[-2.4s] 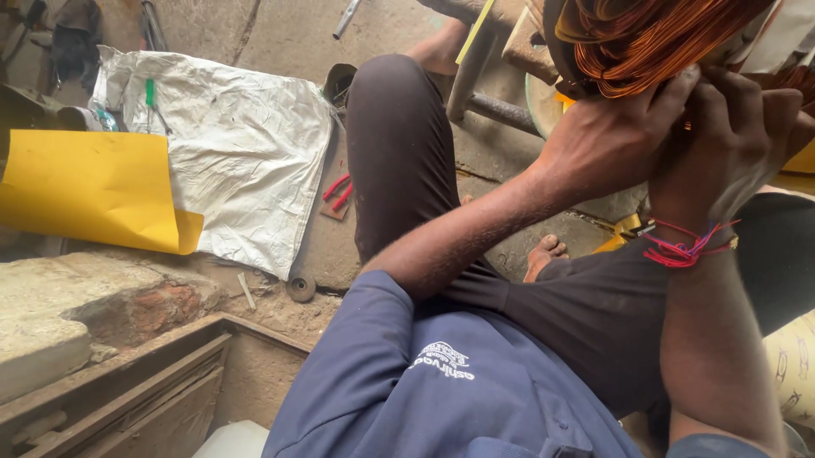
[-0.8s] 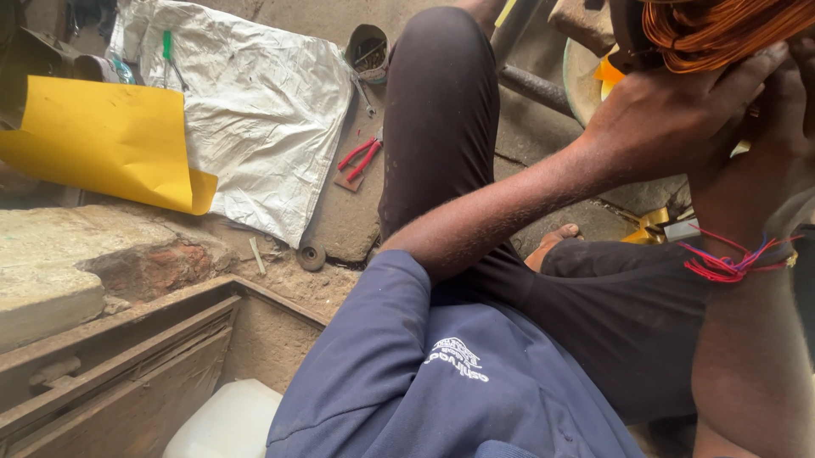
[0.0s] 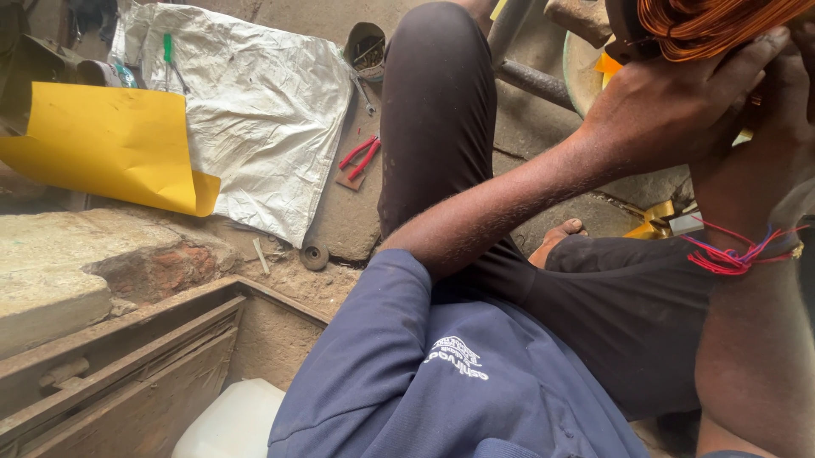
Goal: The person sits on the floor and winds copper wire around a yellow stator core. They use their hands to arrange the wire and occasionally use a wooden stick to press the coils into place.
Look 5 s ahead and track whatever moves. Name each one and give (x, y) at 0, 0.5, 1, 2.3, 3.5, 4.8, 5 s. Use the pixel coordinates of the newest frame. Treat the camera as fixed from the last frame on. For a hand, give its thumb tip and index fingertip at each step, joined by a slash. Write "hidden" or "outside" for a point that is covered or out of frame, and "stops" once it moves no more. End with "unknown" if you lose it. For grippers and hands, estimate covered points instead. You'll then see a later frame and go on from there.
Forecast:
copper wire coil bundle: (713, 25) (698, 4) outside outside outside outside outside
left hand: (758, 92)/(778, 32) (729, 104)/(732, 88) (710, 86)/(723, 52) (715, 70)/(749, 11) (731, 86)/(761, 21) (731, 84)/(775, 21) (732, 85)/(774, 22)

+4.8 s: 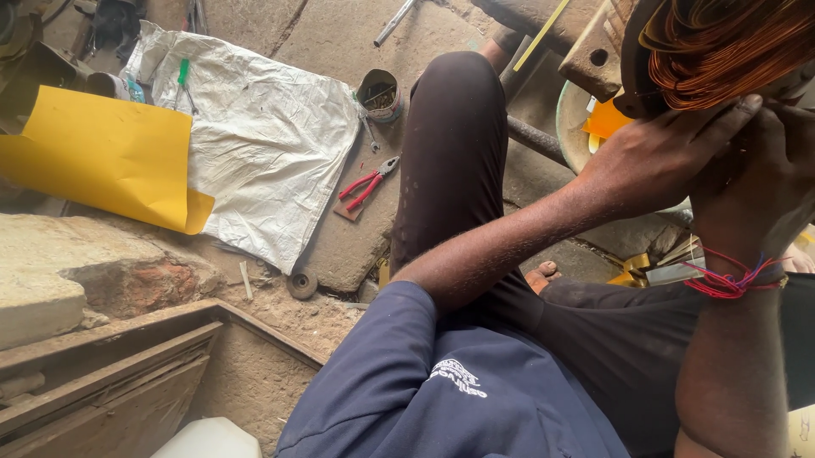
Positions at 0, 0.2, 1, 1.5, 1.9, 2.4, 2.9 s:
copper wire coil bundle: (719, 66) (721, 66) (651, 75) (709, 46) (723, 48) (733, 32) (731, 36)
left hand: (717, 150)/(754, 101) (718, 151)/(752, 101) (671, 156)/(712, 104) (694, 144)/(729, 97) (703, 138)/(721, 105) (713, 144)/(729, 108) (719, 140)/(725, 109)
right hand: (737, 154)/(744, 132) (737, 152)/(747, 131) (698, 160)/(730, 125) (709, 147)/(744, 99) stops

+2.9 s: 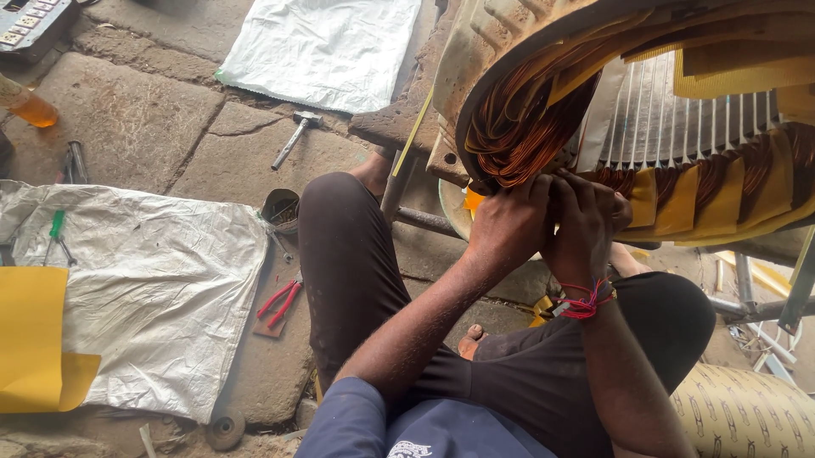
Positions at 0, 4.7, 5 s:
copper wire coil bundle: (528, 140) (472, 169) (478, 144)
right hand: (546, 207)/(553, 173) (546, 220)/(548, 204) (547, 215)/(551, 194)

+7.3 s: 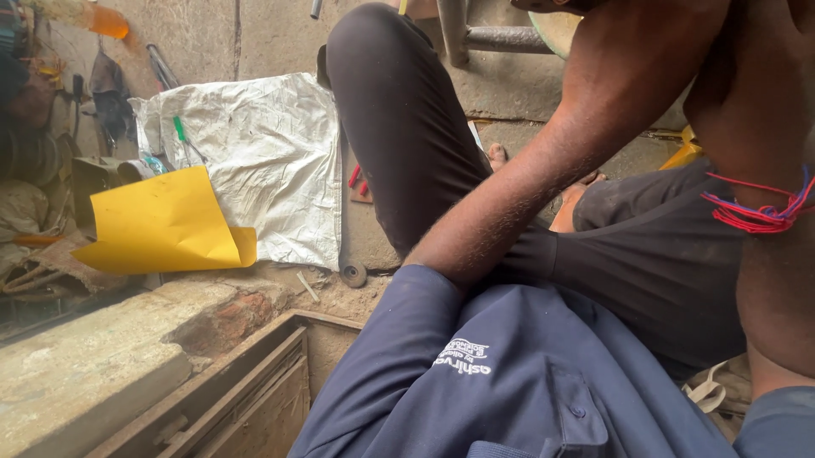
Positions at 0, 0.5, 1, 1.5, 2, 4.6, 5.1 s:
left hand: (695, 6)/(695, 6) (713, 36)/(728, 18) outside outside outside unknown
right hand: (747, 66)/(725, 21) (687, 67)/(713, 28) (681, 45)/outside outside outside unknown

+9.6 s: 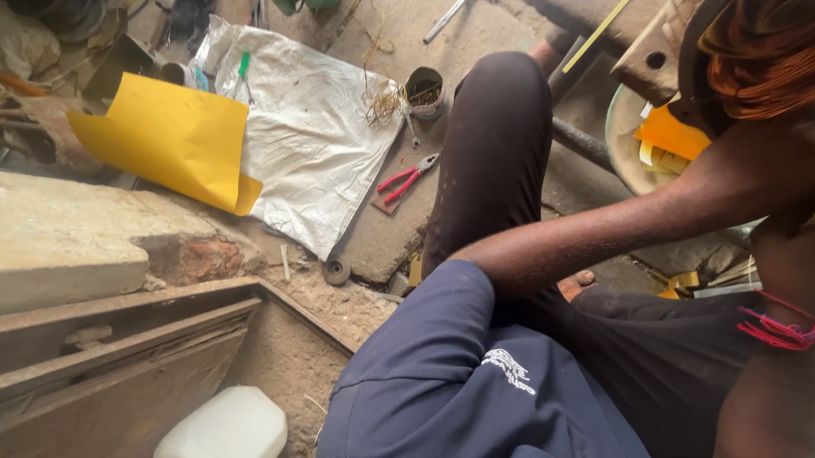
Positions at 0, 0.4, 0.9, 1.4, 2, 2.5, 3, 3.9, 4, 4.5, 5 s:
copper wire coil bundle: (764, 74) (728, 82) (743, 81) (774, 87) (778, 90) (778, 93) (762, 104) (769, 109) (765, 107) (773, 98) (771, 105)
left hand: (795, 203)/(786, 198) (802, 166)/outside outside outside outside outside outside outside outside outside outside
right hand: (775, 210)/(778, 211) (807, 216)/outside outside outside outside outside outside outside outside (812, 201)/(814, 181) (810, 201)/(811, 182)

